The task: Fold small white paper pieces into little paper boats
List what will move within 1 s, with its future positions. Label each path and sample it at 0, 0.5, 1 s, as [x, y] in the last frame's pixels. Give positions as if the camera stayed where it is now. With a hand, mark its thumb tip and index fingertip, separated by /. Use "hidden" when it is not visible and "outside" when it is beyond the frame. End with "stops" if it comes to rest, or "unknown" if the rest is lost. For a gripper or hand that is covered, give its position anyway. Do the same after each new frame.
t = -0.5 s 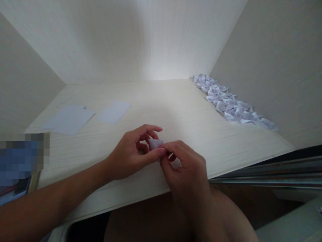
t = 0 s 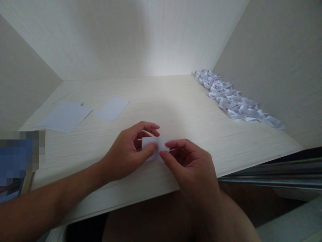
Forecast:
left hand: [157, 143]/[160, 128] [160, 140]/[160, 135] [161, 146]/[161, 138]

